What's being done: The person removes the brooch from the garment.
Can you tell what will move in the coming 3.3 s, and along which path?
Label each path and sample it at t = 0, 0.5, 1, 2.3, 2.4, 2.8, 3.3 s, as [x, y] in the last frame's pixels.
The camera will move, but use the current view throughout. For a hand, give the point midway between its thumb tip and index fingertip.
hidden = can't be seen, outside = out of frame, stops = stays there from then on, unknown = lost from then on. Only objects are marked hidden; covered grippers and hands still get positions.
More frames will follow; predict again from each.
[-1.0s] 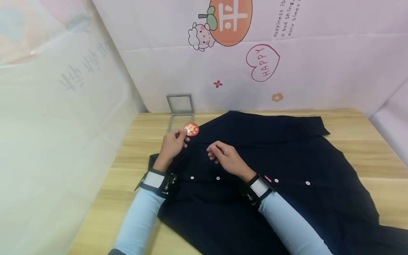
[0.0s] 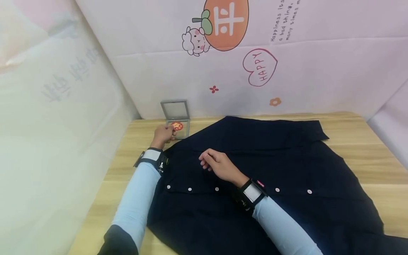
left hand: [178, 129] [178, 131] [178, 132] [177, 135] [178, 136] [181, 136] [190, 150]
right hand: [206, 158] [207, 160] [207, 161] [211, 164] [212, 165] [215, 168] [221, 167]

